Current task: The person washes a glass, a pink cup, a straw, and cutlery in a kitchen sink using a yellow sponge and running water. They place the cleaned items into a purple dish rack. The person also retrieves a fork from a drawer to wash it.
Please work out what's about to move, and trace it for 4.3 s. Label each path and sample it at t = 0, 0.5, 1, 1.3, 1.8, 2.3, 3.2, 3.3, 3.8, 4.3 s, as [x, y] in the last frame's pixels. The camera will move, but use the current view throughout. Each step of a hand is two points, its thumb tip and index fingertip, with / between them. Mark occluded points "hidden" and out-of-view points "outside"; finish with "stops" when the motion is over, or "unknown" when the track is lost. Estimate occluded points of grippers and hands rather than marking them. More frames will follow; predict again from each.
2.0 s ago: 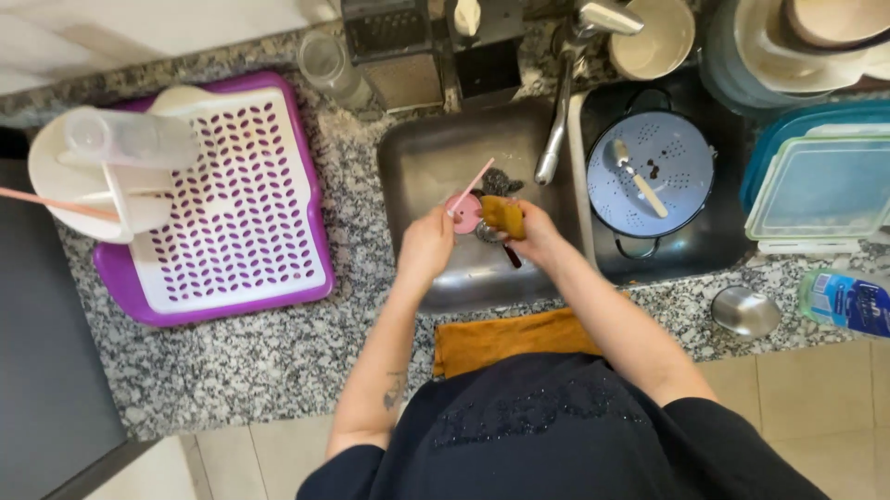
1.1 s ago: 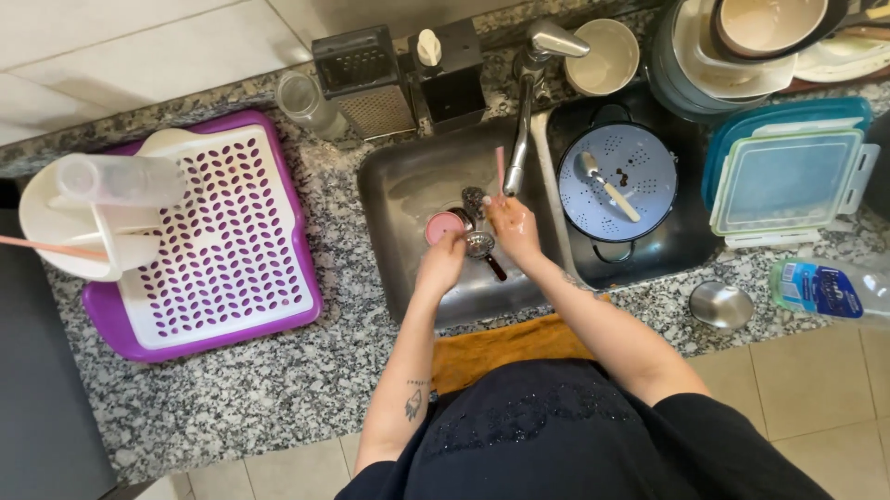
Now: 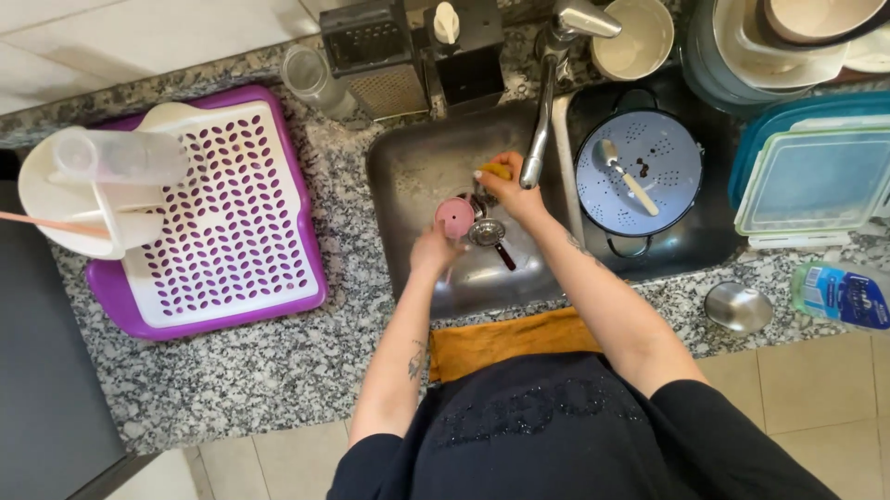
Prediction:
pink round lid: [455, 217] [451, 210] [472, 183] [491, 186] [497, 177] [489, 190] [491, 200] [491, 202] [491, 195] [495, 201]
pink straw: [480, 174] [507, 192] [536, 213] [516, 205] [513, 205] [456, 173] [568, 225] [567, 215] hidden hidden
yellow sponge: [498, 172] [507, 201] [473, 197] [476, 201] [481, 207] [486, 214] hidden hidden hidden hidden
left hand: [468, 251]/[444, 224] [457, 210]/[443, 205] [437, 170]/[475, 157] [465, 166]/[498, 158] [473, 161]/[507, 151] [461, 167]/[495, 160] [459, 172]/[499, 159] [460, 162]/[502, 150] [446, 171]/[496, 156] [460, 160]/[510, 153]
right hand: [476, 174]/[493, 164] [518, 194]/[518, 194] [476, 207]/[472, 203] [490, 185]/[488, 179] [507, 196]/[500, 191] [481, 224]/[482, 210] [489, 173]/[492, 167] [485, 190]/[492, 186] [499, 172]/[514, 191] [492, 199]/[505, 198]

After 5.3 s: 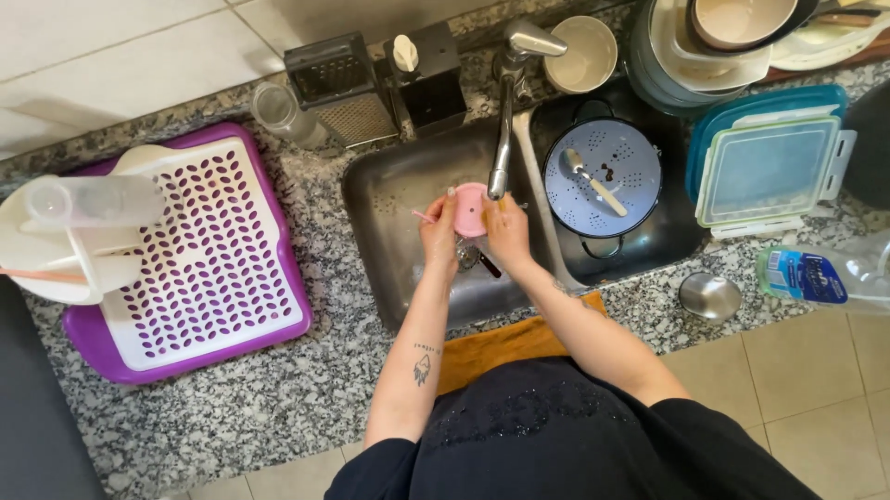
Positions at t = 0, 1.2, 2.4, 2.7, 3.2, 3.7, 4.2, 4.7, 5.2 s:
pink round lid: [471, 210] [462, 199] [469, 208] [497, 207] [418, 239] [313, 215] [212, 191] [223, 170] [223, 170]
yellow sponge: [501, 206] [461, 219] [485, 254] [485, 254] [485, 254] [485, 254] [485, 254] [482, 249] [497, 233]
left hand: [452, 191]/[454, 194] [425, 178]/[464, 162] [456, 233]/[442, 217] [486, 232]/[468, 199] [434, 269]/[400, 228] [173, 169]/[135, 153] [224, 196]/[187, 198] [278, 193]/[234, 192] [458, 246]/[453, 234]
right hand: [488, 198]/[485, 208] [474, 224]/[462, 222] [483, 204]/[483, 183] [515, 203]/[513, 190] [464, 225]/[458, 217] [479, 229]/[475, 229] [490, 232]/[487, 230] [489, 248]/[490, 233] [505, 227]/[496, 218]

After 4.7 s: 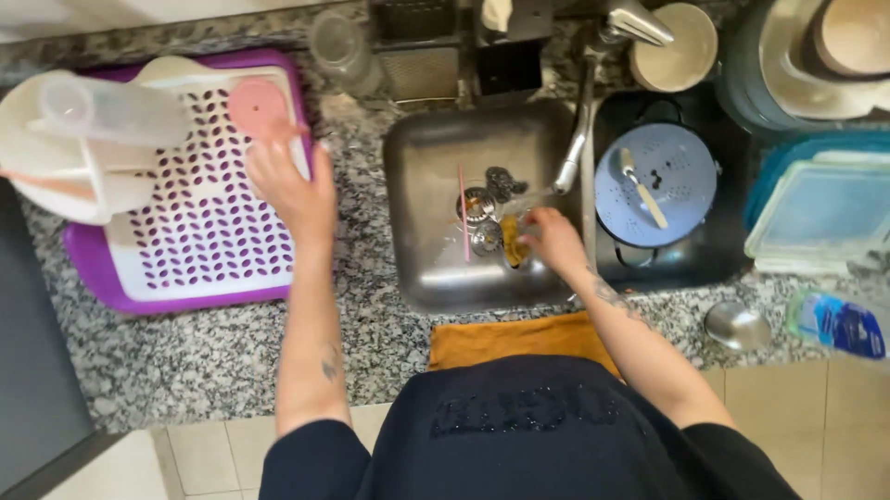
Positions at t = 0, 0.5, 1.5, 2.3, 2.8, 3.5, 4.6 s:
pink straw: [463, 215] [467, 194] [438, 187] stops
yellow sponge: [513, 239] [530, 226] [493, 220] stops
left hand: [322, 144]/[279, 135] [491, 232]/[488, 219] [498, 361]/[510, 345] outside outside outside outside
right hand: [524, 241]/[527, 225] [543, 222]/[535, 210] [558, 366]/[549, 352] outside outside outside outside

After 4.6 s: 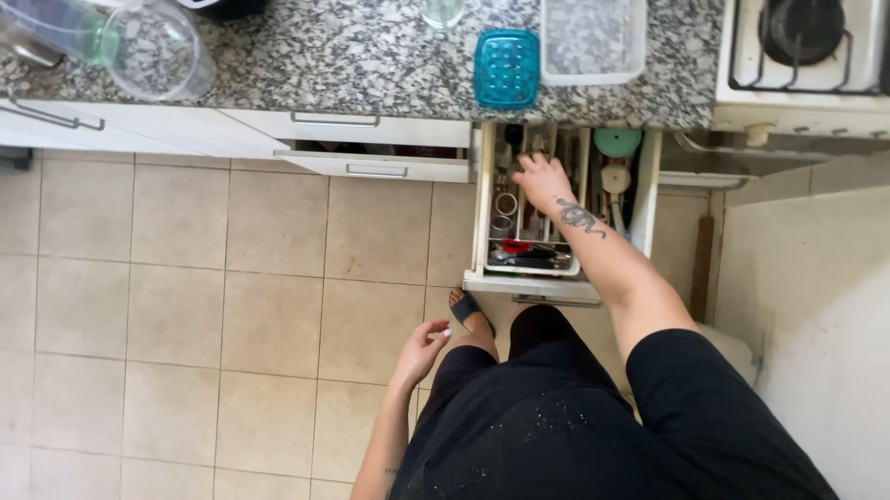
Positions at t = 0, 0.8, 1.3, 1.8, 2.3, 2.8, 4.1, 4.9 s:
thin wire straw brush: hidden [540, 130] [218, 233] outside outside outside outside outside
white cutlery drawer: [559, 222] [566, 192] hidden hidden hidden hidden hidden hidden
left hand: [452, 333]/[449, 323] [478, 211]/[486, 214] [215, 243]/[221, 235] outside outside outside outside outside
right hand: [526, 181]/[517, 179] [556, 142]/[548, 137] [220, 231]/[212, 223] outside outside outside outside outside

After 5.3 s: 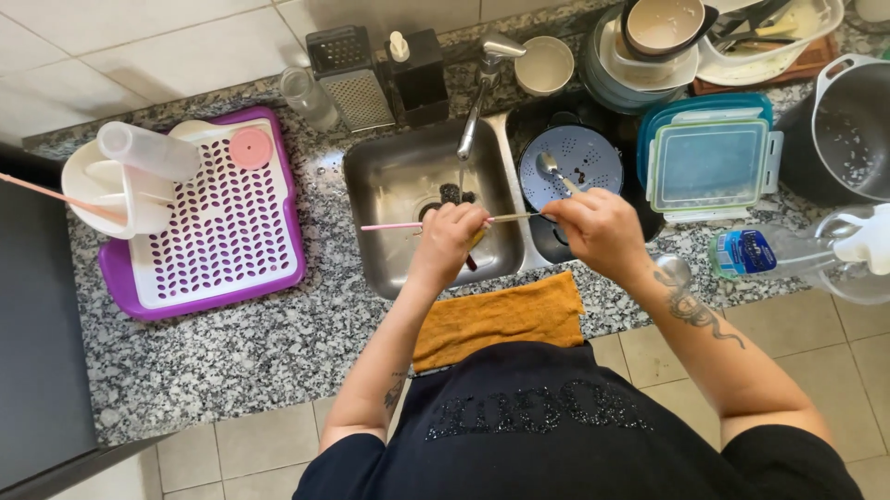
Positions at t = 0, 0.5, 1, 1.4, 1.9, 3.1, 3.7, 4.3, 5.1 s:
pink straw: [417, 225] [423, 205] [416, 203] [422, 209] [463, 181] [441, 212] [475, 174] [421, 182] [451, 182]
thin wire straw brush: [516, 215] [487, 181] [478, 167] [471, 168] [468, 163] [447, 197] [463, 181] [479, 163] [494, 160]
left hand: [489, 227]/[486, 223] [476, 189]/[477, 188] [457, 179]/[461, 182] [463, 179]/[467, 180] [461, 174]/[465, 172] [414, 217]/[406, 210] [473, 178]/[472, 167] [420, 179]/[421, 172] [451, 180]/[454, 174]
right hand: [551, 211]/[544, 211] [501, 183]/[506, 181] [489, 164]/[491, 165] [480, 167]/[482, 171] [475, 162]/[479, 164] [450, 191]/[450, 191] [466, 191]/[468, 191] [527, 153]/[526, 155] [547, 148]/[545, 152]

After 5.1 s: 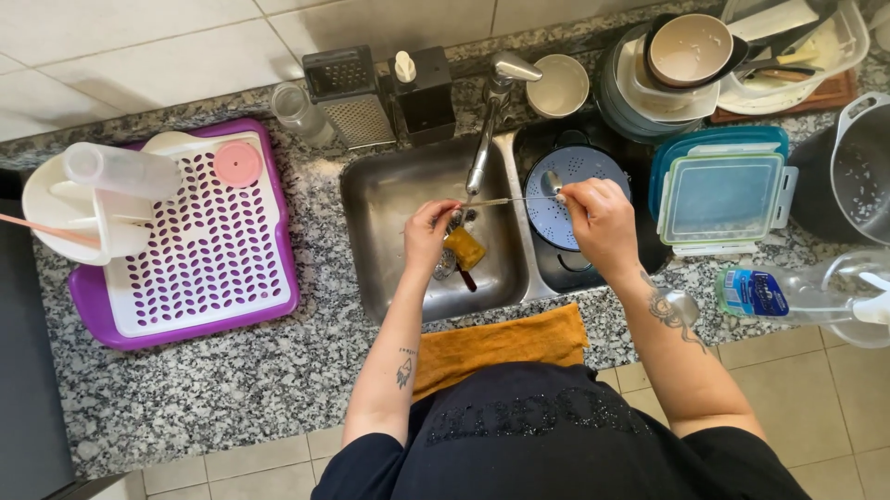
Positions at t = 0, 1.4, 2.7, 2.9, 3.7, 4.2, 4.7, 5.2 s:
pink straw: [453, 207] [411, 217] [413, 219] [426, 212] [466, 213] [469, 222] [443, 224] hidden
thin wire straw brush: [506, 200] [487, 193] [504, 194] [497, 202] [566, 212] [570, 247] [507, 228] [484, 216]
left hand: [456, 211]/[459, 205] [465, 200]/[465, 198] [460, 207]/[465, 206] [477, 208]/[479, 208] [465, 217]/[469, 208] [469, 220]/[474, 212] [437, 228]/[444, 222] [420, 299]/[428, 293]
right hand: [563, 192]/[561, 196] [501, 191]/[502, 187] [552, 180]/[552, 181] [516, 201]/[510, 198] [616, 234]/[610, 235] [615, 275]/[607, 275] [545, 250]/[540, 247] [527, 235]/[526, 232]

